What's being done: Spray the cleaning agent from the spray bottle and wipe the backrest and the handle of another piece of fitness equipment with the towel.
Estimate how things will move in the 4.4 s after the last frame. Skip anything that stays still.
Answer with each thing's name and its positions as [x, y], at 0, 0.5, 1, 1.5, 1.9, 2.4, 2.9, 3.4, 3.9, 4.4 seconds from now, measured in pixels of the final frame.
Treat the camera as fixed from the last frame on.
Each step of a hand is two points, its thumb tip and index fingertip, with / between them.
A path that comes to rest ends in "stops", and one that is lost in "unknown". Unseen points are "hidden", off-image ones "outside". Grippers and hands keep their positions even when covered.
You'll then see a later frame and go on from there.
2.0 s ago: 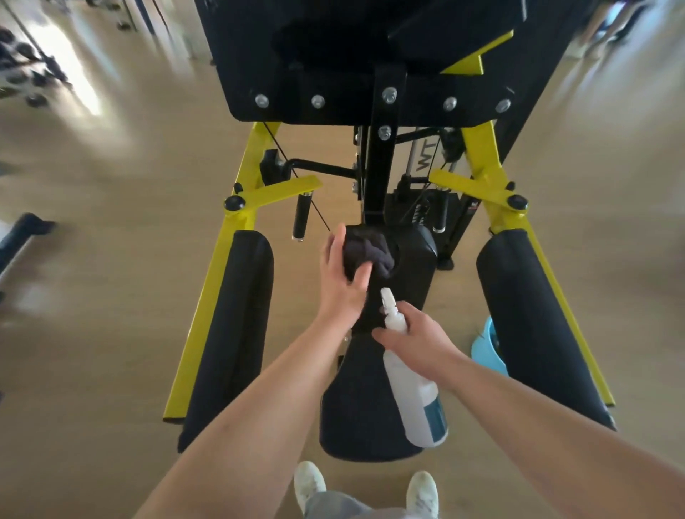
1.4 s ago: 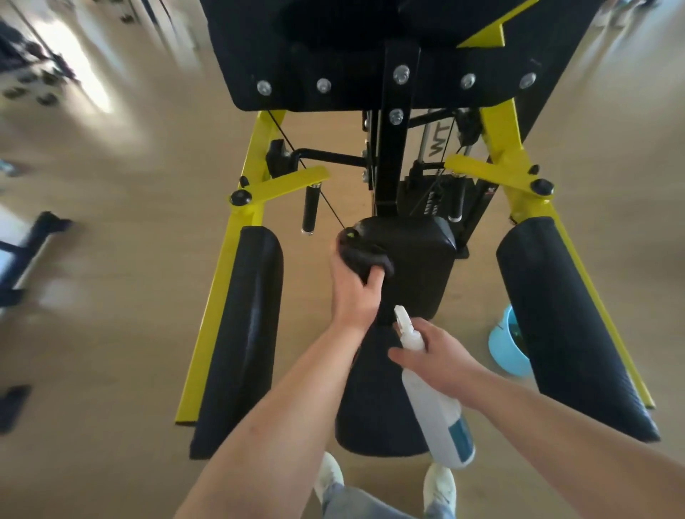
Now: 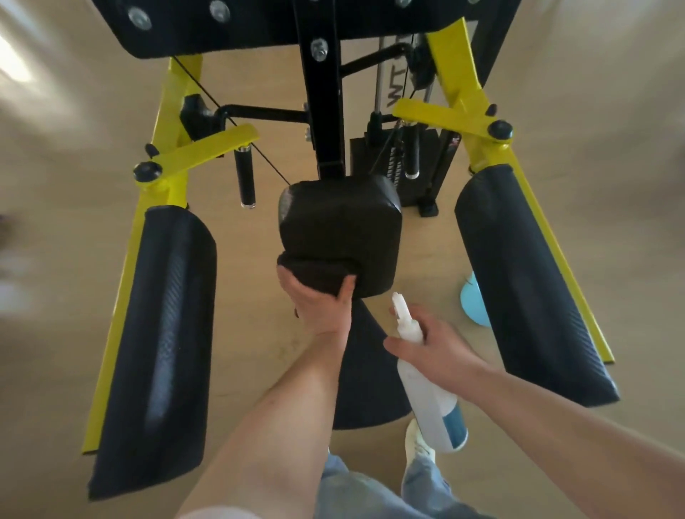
white spray bottle with teal label: [428, 387] [424, 388] [471, 371] [457, 368] [357, 406] [305, 419] [329, 421] [309, 377] [273, 321] [292, 339]
dark towel with yellow underside: [318, 272] [313, 229] [356, 225] [370, 329] [247, 396] [172, 459] [182, 507] [181, 506] [177, 453] [186, 434]
left hand: [353, 271]/[282, 259] [351, 215]/[313, 184] [403, 268]/[416, 269] [350, 270]/[338, 262] [171, 356]/[205, 369] [75, 445]/[119, 449] [67, 514]/[112, 485] outside/[100, 492] [63, 454]/[105, 434] [86, 432]/[120, 418]
right hand: [384, 335]/[393, 308] [375, 340]/[381, 320] [420, 321]/[426, 299] [408, 328]/[397, 293] [288, 376]/[279, 352] [220, 414]/[199, 386] [243, 446]/[235, 439] [229, 370]/[222, 354] [195, 293]/[206, 286] [224, 308]/[233, 296]

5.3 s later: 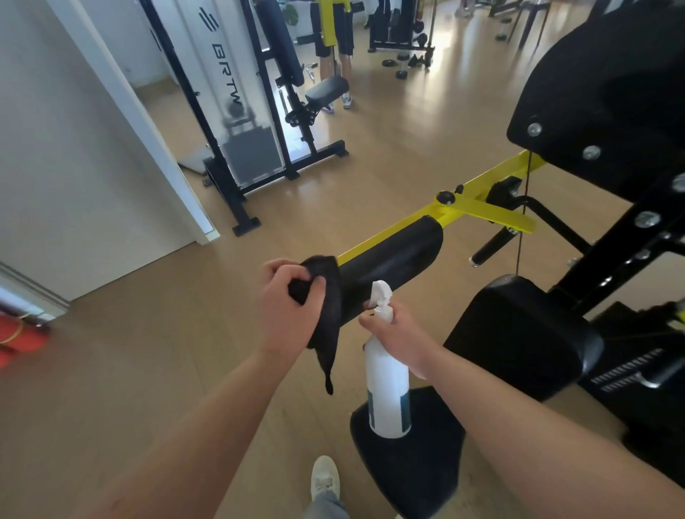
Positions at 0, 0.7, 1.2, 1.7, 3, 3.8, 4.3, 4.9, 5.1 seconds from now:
white spray bottle with teal label: [387, 373] [398, 352] [415, 347] [402, 354] [414, 366] [404, 408] [420, 404] [427, 419] [422, 429]
dark towel with yellow underside: [324, 304] [365, 282] [436, 241] [376, 280] [425, 258] [359, 299] [434, 255] [387, 296] [360, 300]
left hand: [315, 279]/[311, 275] [364, 303]/[356, 244] [448, 238]/[427, 219] [373, 289]/[384, 241] [435, 245]/[435, 233] [331, 336]/[361, 318] [424, 268]/[440, 252] [358, 319]/[369, 310] [332, 337]/[353, 322]
right hand: [357, 313]/[362, 307] [384, 299]/[391, 297] [416, 297]/[423, 297] [396, 298]/[406, 294] [426, 316]/[434, 316] [410, 351]/[424, 349] [434, 349]/[449, 347] [437, 359]/[453, 354] [425, 365]/[443, 353]

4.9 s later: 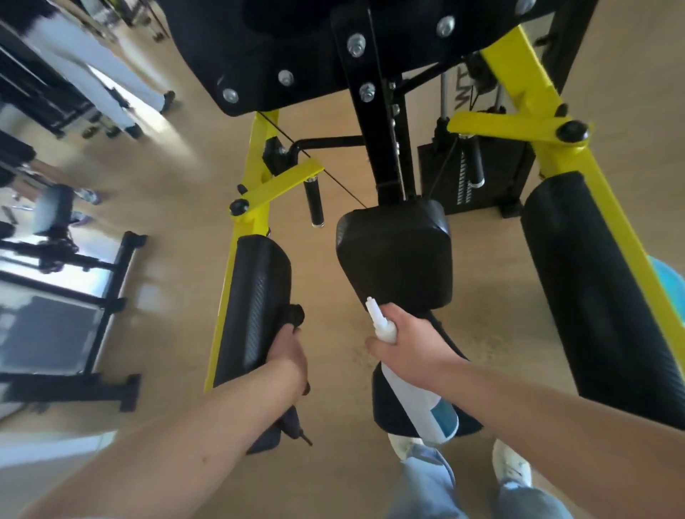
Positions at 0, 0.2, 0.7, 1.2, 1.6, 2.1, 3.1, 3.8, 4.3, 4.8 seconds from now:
white spray bottle with teal label: [412, 385] [417, 397] [390, 416] [379, 370] [378, 391] [408, 444] [456, 443] [434, 413] [490, 417] [519, 389]
dark towel with yellow underside: [290, 326] [273, 360] [247, 352] [281, 258] [262, 296] [254, 402] [353, 392] [362, 351] [447, 351] [481, 300]
left hand: [289, 373]/[291, 353] [286, 418]/[290, 382] [281, 367]/[249, 304] [278, 241]/[267, 235] [277, 324]/[268, 278] [267, 418]/[217, 389] [362, 387]/[351, 383] [375, 354]/[373, 352] [450, 331]/[438, 324] [493, 296]/[481, 281]
right hand: [369, 335]/[375, 316] [368, 352]/[368, 324] [336, 376]/[337, 348] [338, 329]/[342, 312] [327, 356]/[331, 334] [345, 408]/[343, 380] [391, 405]/[392, 381] [412, 368]/[417, 357] [479, 356]/[490, 349] [520, 312]/[537, 316]

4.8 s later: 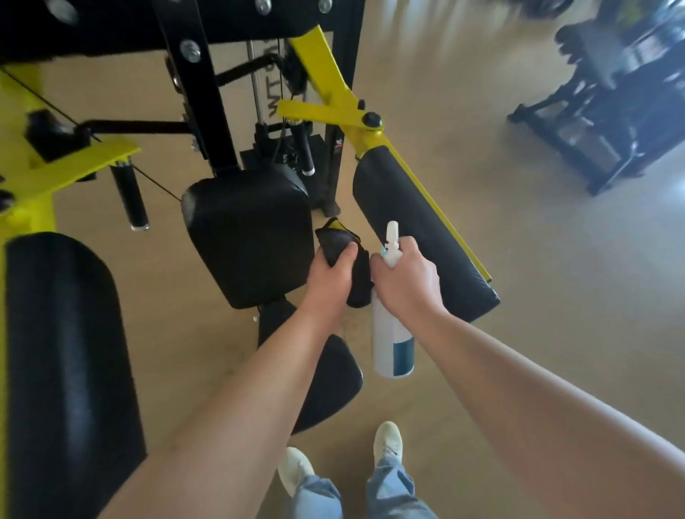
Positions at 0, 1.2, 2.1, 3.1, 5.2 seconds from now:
white spray bottle with teal label: [392, 315] [466, 443] [382, 265] [478, 375] [472, 354]
dark towel with yellow underside: [345, 255] [397, 322] [332, 200] [448, 264] [428, 248]
left hand: [355, 244]/[339, 241] [404, 301]/[376, 296] [336, 195]/[326, 195] [466, 297]/[462, 279] [461, 255]/[423, 224]
right hand: [378, 251]/[389, 252] [434, 367]/[442, 365] [362, 208]/[370, 210] [481, 296]/[485, 301] [462, 248]/[463, 272]

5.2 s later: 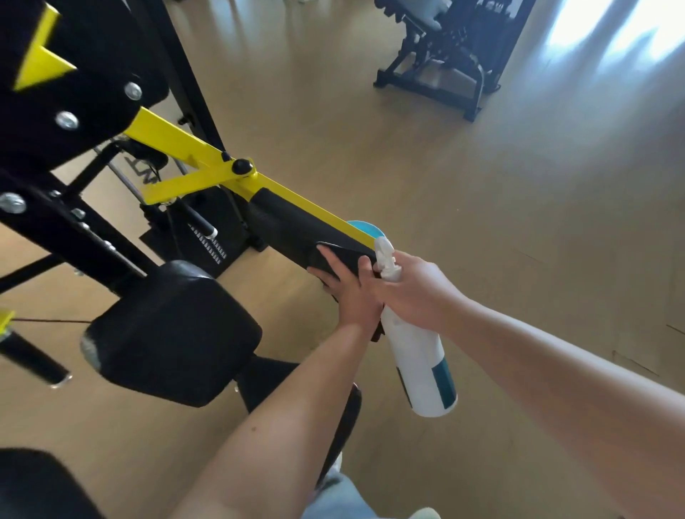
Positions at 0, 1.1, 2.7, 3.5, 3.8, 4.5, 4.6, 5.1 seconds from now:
white spray bottle with teal label: [416, 345] [398, 358] [461, 384] [411, 329] [419, 322] [407, 313] [410, 318] [466, 359]
dark towel with yellow underside: [345, 263] [335, 269] [351, 279] [287, 215] [319, 238] [283, 216] [284, 221] [384, 303]
left hand: [373, 257]/[331, 243] [316, 233]/[310, 246] [324, 254]/[318, 267] [272, 187]/[255, 178] [355, 252]/[358, 235] [278, 199]/[256, 179] [280, 207]/[242, 204] [373, 262]/[327, 272]
right hand: [365, 260]/[379, 276] [358, 300]/[363, 293] [426, 317]/[425, 307] [370, 271]/[374, 262] [378, 262]/[384, 259] [368, 256]/[376, 252] [372, 262]/[378, 256] [430, 295]/[436, 292]

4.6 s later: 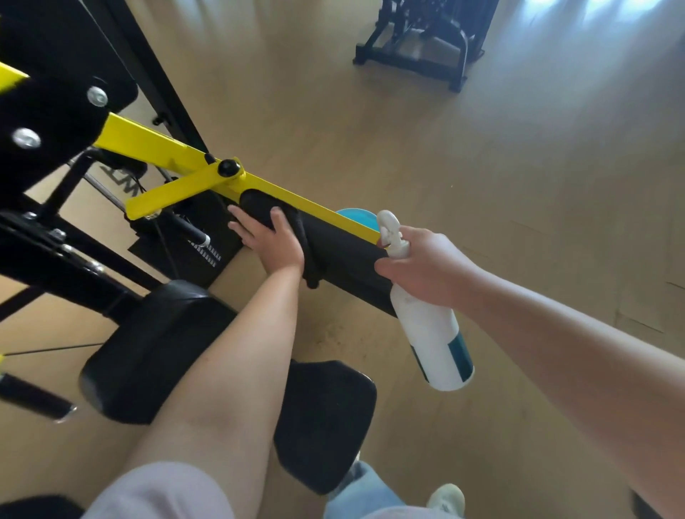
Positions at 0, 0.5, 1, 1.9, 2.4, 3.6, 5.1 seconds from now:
white spray bottle with teal label: [428, 317] [492, 355] [545, 419] [388, 389] [306, 281] [242, 269] [239, 242]
dark towel with yellow underside: [280, 223] [395, 299] [430, 311] [321, 384] [240, 282] [163, 272] [188, 234]
left hand: [275, 209]/[233, 209] [380, 259]/[331, 272] [421, 274]/[382, 293] [308, 366]/[319, 360] [222, 259]/[214, 247] [154, 242]/[128, 253] [185, 216]/[180, 218]
right hand: [381, 261]/[386, 253] [448, 291]/[453, 287] [485, 347]/[488, 344] [331, 358]/[331, 345] [238, 249]/[244, 241] [187, 248]/[189, 230] [183, 215]/[172, 186]

